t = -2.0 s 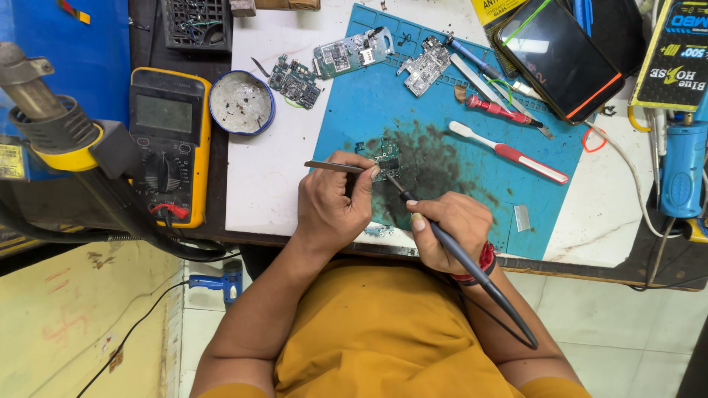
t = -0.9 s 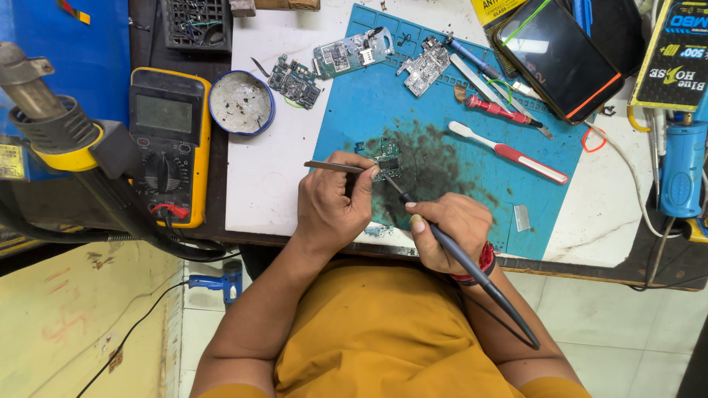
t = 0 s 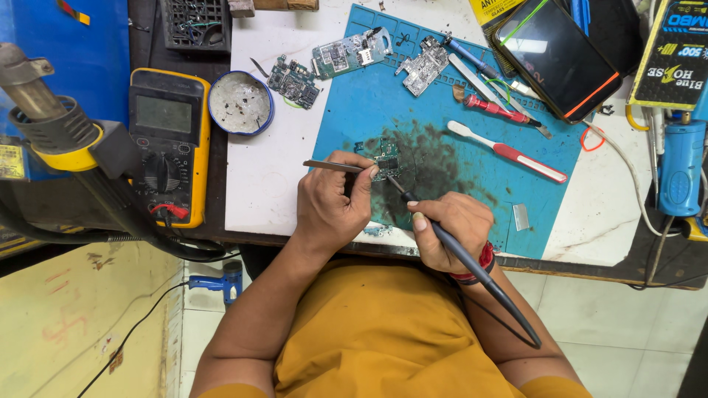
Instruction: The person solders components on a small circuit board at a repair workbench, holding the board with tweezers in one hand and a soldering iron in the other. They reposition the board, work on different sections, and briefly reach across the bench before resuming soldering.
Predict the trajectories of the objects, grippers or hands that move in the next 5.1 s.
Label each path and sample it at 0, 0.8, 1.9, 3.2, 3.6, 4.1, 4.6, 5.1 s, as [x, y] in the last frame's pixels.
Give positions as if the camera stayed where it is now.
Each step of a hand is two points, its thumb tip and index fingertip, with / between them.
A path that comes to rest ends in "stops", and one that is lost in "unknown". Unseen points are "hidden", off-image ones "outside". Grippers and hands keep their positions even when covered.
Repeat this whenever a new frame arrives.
dark blue soldering iron: [457, 250] [410, 207] [412, 227] [412, 226] [413, 230] [411, 233] stops
metal tweezers: [337, 167] [325, 154] [302, 168] [296, 158] [298, 163] stops
green L-shaped circuit board: [386, 164] [371, 155] [348, 183] [347, 175] [349, 179] [349, 181] stops
left hand: [373, 167]/[365, 166] [358, 152]/[351, 150] [333, 166]/[326, 164] [331, 158]/[324, 157] [333, 162]/[324, 162] stops
right hand: [418, 212]/[417, 207] [394, 178]/[387, 161] [376, 196]/[379, 192] [369, 188]/[373, 184] [371, 191]/[372, 187] [371, 195]/[373, 191] stops

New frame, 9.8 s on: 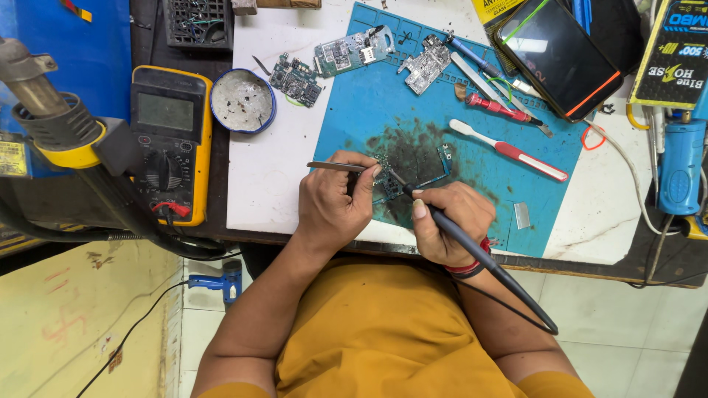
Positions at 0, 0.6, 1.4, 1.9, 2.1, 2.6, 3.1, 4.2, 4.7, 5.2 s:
dark blue soldering iron: [460, 235] [463, 236] [462, 233] [462, 235] [462, 235] [460, 236] [462, 237] [415, 220] [428, 221] [432, 206]
metal tweezers: [341, 167] [342, 167] [342, 166] [342, 166] [342, 167] [341, 167] [341, 167] [342, 177] [321, 173] [341, 172]
green L-shaped circuit board: [393, 184] [394, 184] [393, 183] [394, 183] [394, 183] [392, 184] [394, 184] [386, 172] [392, 164] [392, 165]
right hand: [418, 198]/[421, 195] [421, 197]/[424, 195] [422, 196]/[425, 194] [419, 197]/[422, 195] [420, 197]/[423, 195] [419, 198]/[422, 194] [419, 199]/[423, 197] [399, 203]/[398, 186] [404, 187]/[410, 174] [408, 186]/[420, 160]

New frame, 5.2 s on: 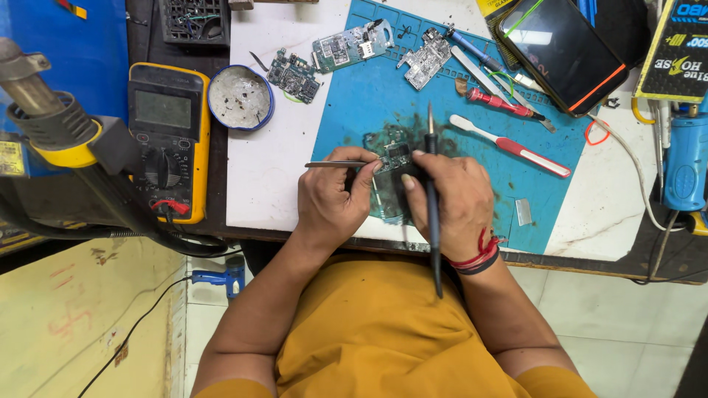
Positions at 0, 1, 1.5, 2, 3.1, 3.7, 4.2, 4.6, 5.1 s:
dark blue soldering iron: [433, 199] [464, 233] stops
right hand: [408, 179]/[420, 153] [425, 193]/[435, 196] [424, 193]/[433, 195] [422, 192]/[431, 194] stops

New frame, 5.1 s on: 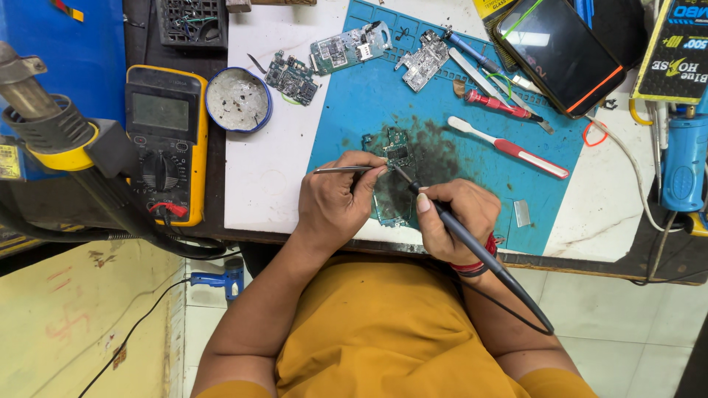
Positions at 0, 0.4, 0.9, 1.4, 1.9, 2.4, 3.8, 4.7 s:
dark blue soldering iron: [461, 234] [461, 234] [463, 235] [460, 235] [461, 236] [461, 235] [462, 236] [414, 196]
metal tweezers: [350, 169] [349, 169] [350, 169] [349, 169] [348, 170] [348, 169] [348, 170] [314, 163]
left hand: [382, 166]/[377, 162] [383, 167]/[377, 163] [383, 166]/[378, 162] [381, 166]/[377, 162] [380, 166]/[377, 162] [381, 166]/[377, 162] [382, 167]/[376, 163] [364, 162]/[360, 156]
right hand: [423, 193]/[428, 195] [422, 193]/[429, 195] [423, 194]/[430, 195] [422, 194]/[428, 193] [424, 193]/[429, 194] [422, 194]/[429, 195] [422, 194]/[428, 196] [409, 180]/[398, 149]

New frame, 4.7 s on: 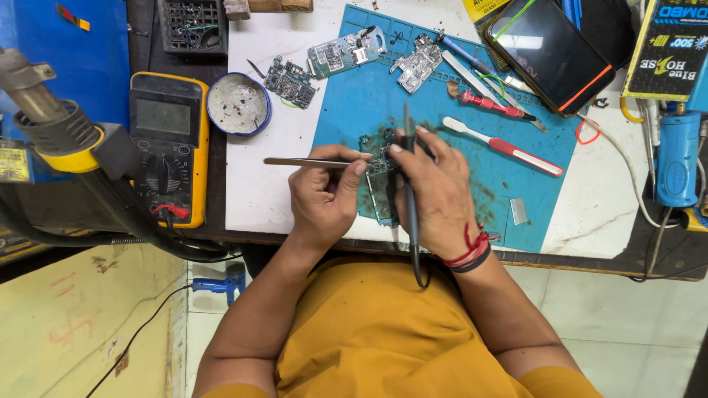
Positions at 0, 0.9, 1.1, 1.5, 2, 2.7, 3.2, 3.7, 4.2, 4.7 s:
dark blue soldering iron: [412, 193] [417, 189] [440, 198] [476, 224] [471, 223] stops
metal tweezers: [313, 163] [304, 172] [330, 182] [333, 169] stops
green L-shaped circuit board: [381, 166] [391, 156] stops
right hand: [406, 178]/[395, 147] [392, 174]/[418, 141] [414, 174]/[443, 146] [424, 188]/[429, 189] [418, 185]/[423, 186] stops

